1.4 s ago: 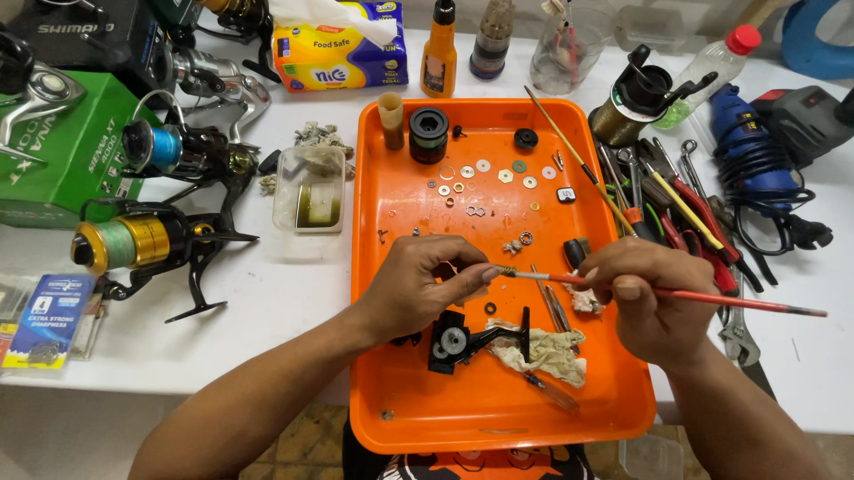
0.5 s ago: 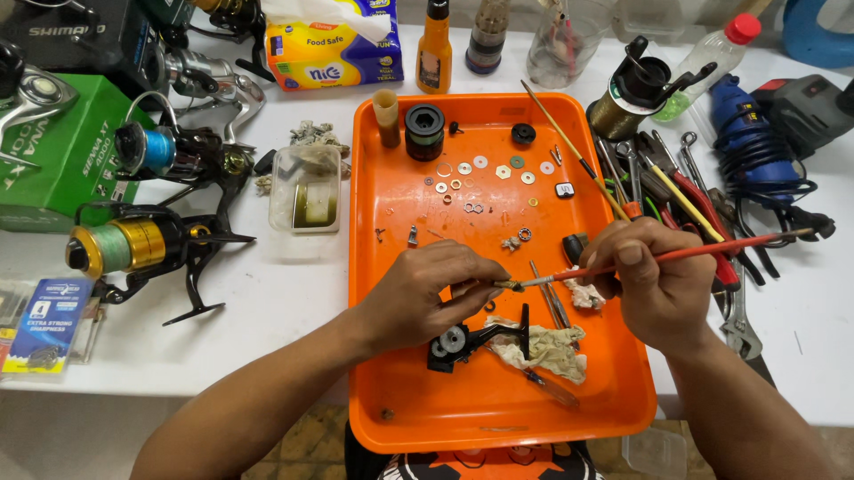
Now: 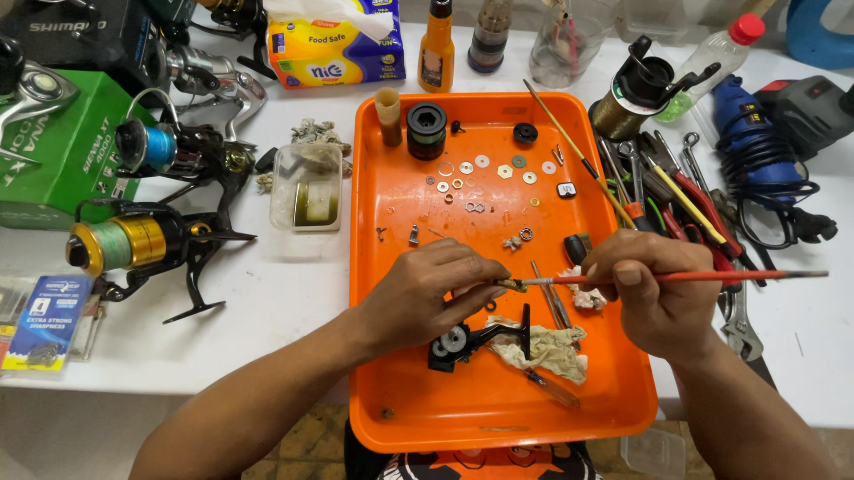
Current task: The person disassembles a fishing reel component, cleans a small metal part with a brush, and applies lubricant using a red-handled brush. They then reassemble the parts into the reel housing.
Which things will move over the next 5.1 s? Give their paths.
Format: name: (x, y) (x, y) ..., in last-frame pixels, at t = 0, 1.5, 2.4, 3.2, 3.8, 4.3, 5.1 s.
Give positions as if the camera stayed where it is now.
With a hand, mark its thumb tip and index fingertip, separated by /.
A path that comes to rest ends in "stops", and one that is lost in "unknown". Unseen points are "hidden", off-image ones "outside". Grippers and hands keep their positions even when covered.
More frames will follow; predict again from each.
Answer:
red-handled brush: (671, 277) (623, 374) (567, 376) (573, 373) (665, 284) (653, 258) (660, 263)
left hand: (502, 290)/(504, 281) (500, 284)/(492, 283) (492, 264)/(482, 285) (495, 269)/(480, 289) (499, 290)/(495, 291) stops
right hand: (627, 265)/(597, 279) (569, 365)/(565, 326) (519, 373)/(535, 339) (525, 372)/(541, 335) (616, 264)/(587, 274) (615, 243)/(591, 268) (615, 250)/(593, 279)

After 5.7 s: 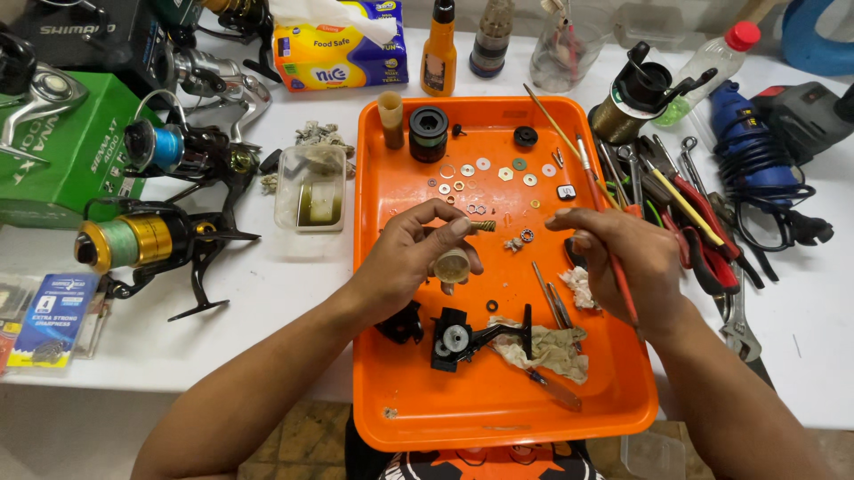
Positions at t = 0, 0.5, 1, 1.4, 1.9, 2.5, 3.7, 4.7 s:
red-handled brush: (611, 247) (565, 213) (553, 237) (530, 256) (541, 248) (541, 253) (543, 257) (536, 252)
brass pinion gear: (482, 225) (468, 208) (462, 203) (463, 203) (458, 198) (463, 205) (476, 219) (502, 273)
small translucent grease cup: (451, 265) (439, 252) (433, 249) (435, 249) (432, 244) (435, 249) (443, 263) (466, 294)
left hand: (464, 223)/(470, 227) (449, 205)/(460, 211) (442, 199)/(454, 205) (443, 201)/(455, 207) (438, 199)/(448, 203) (443, 202)/(455, 205) (457, 216)/(464, 222) (491, 270)/(494, 267)
right hand: (578, 229)/(559, 212) (572, 228)/(534, 180) (556, 246)/(516, 227) (521, 264)/(503, 252) (529, 253)/(530, 220) (530, 255)/(538, 247) (547, 261)/(551, 254) (514, 277)/(505, 260)

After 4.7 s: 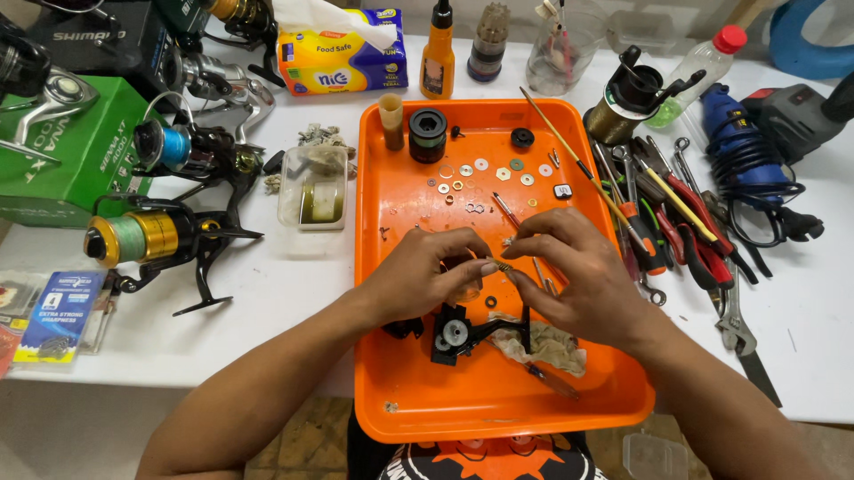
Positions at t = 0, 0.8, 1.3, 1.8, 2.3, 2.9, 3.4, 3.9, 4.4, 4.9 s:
brass pinion gear: (500, 265) (535, 239) (551, 237) (542, 241) (536, 247) (536, 248) (535, 245) (531, 250) (525, 257) (523, 258)
small translucent grease cup: (466, 287) (457, 258) (461, 225) (473, 232) hidden hidden hidden hidden hidden hidden
small silver ball bearing: (519, 234) (519, 234) (519, 234) (519, 234) (513, 240) (513, 240) (498, 192) (517, 237) hidden hidden
left hand: (490, 263)/(492, 260) (478, 236)/(480, 235) (468, 201)/(475, 201) (480, 200)/(484, 194) (500, 239)/(495, 226) (503, 245)/(499, 222) (494, 194)/(494, 185) (510, 239)/(508, 238) (521, 273)/(512, 246) (522, 274)/(511, 242)
right hand: (512, 269)/(503, 252) (533, 240)/(534, 230) (551, 239)/(554, 228) (541, 245)/(545, 231) (538, 249)/(537, 237) (537, 250)/(534, 237) (537, 249)/(536, 236) (531, 258)/(531, 239) (526, 260)/(530, 252) (525, 262)/(523, 259)

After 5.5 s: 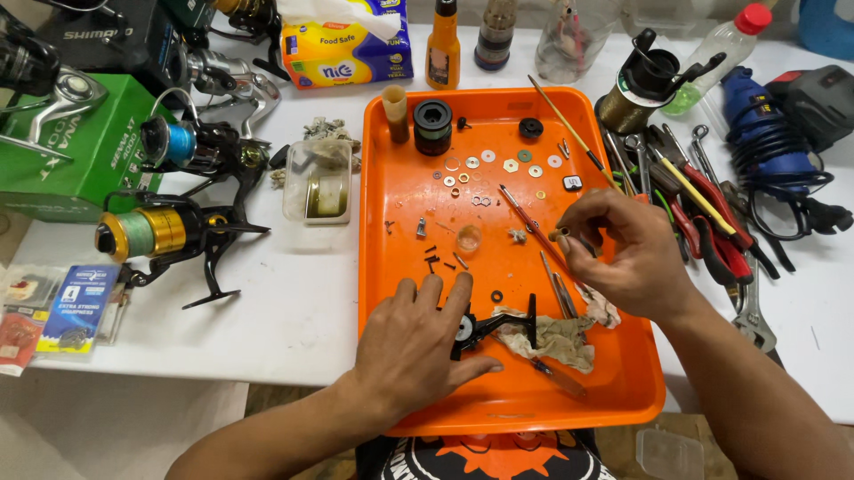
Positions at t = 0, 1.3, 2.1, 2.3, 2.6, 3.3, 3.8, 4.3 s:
brass pinion gear: (558, 235) (582, 233) (552, 283) (545, 283) (541, 281) (533, 282) (537, 276) (537, 260)
black reel housing: (468, 329) (502, 270) (523, 279) (522, 279) (520, 279) (520, 280) (513, 281) (500, 281)
left hand: (500, 369)/(463, 275) (502, 295)/(503, 231) (511, 306)/(520, 268) (507, 304)/(516, 269) (507, 304)/(516, 268) (503, 300)/(517, 271) (503, 301)/(511, 263) (501, 317)/(500, 247)
right hand: (564, 238)/(568, 231) (602, 234)/(607, 219) (565, 296)/(570, 278) (556, 291)/(558, 279) (551, 286)/(551, 273) (541, 303)/(542, 276) (545, 283)/(550, 271) (546, 265)/(546, 255)

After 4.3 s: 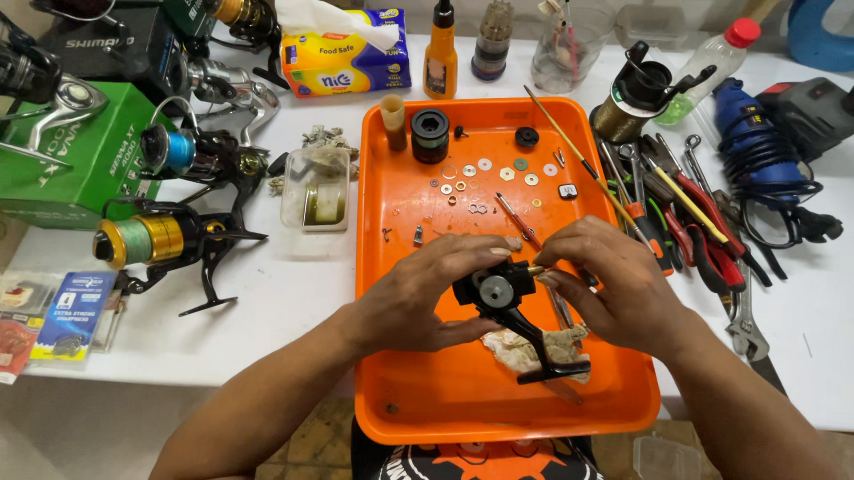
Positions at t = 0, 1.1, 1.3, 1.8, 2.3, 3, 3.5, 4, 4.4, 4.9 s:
brass pinion gear: (535, 269) (535, 264) (537, 264) (536, 263) (536, 264) (536, 264) (537, 263) (503, 267) (477, 270) (469, 287)
black reel housing: (498, 291) (496, 285) (496, 284) (497, 283) (497, 283) (498, 286) (496, 281) (475, 255) (476, 260) (472, 271)
left hand: (499, 326)/(499, 257) (499, 309)/(507, 240) (499, 307)/(508, 239) (498, 310)/(507, 241) (499, 310)/(507, 240) (499, 310)/(509, 246) (499, 309)/(507, 238) (483, 277)/(470, 205) (498, 305)/(495, 215) (490, 304)/(500, 249)
right hand: (544, 274)/(544, 264) (538, 251)/(527, 271) (538, 257)/(524, 260) (541, 249)/(528, 268) (543, 249)/(530, 269) (543, 249)/(531, 272) (558, 248)/(534, 271) (525, 342)/(505, 273) (532, 291)/(520, 258) (524, 285)/(512, 255)

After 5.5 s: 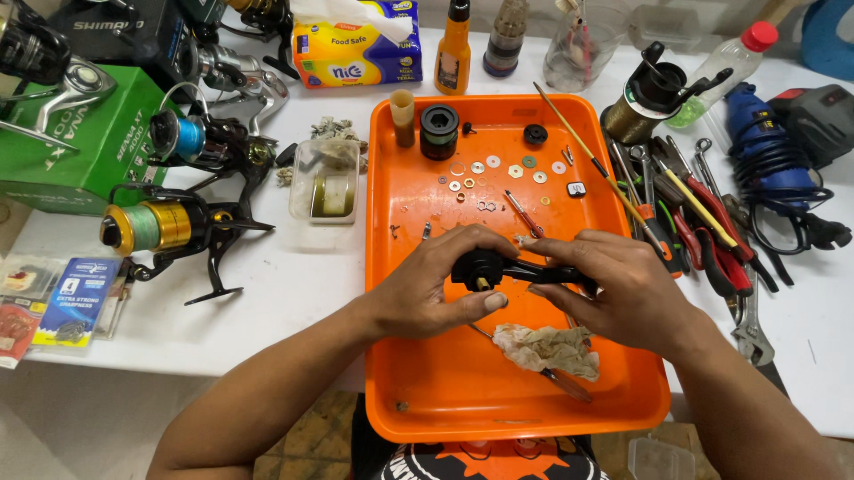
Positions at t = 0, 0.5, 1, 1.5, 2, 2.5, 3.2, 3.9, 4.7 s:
brass pinion gear: (482, 284) (480, 274) (466, 242) (452, 209) (465, 232) (500, 278) (500, 280) (496, 291) (497, 296)
black reel housing: (483, 268) (482, 268) (465, 234) (459, 216) (468, 231) (487, 266) (485, 270) stops
left hand: (504, 299)/(515, 252) (497, 287)/(516, 255) (464, 228)/(491, 216) (430, 219)/(479, 177) (462, 259)/(486, 182) (495, 302)/(507, 207) (494, 309)/(504, 226) (493, 312)/(510, 231) (494, 308)/(509, 234)
right hand: (537, 280)/(529, 244) (540, 279)/(536, 225) (606, 219)/(621, 166) (599, 203)/(605, 170) (573, 219)/(576, 188) (523, 290)/(523, 265) (502, 280)/(503, 285) (496, 313)/(510, 282) (533, 286)/(551, 256)

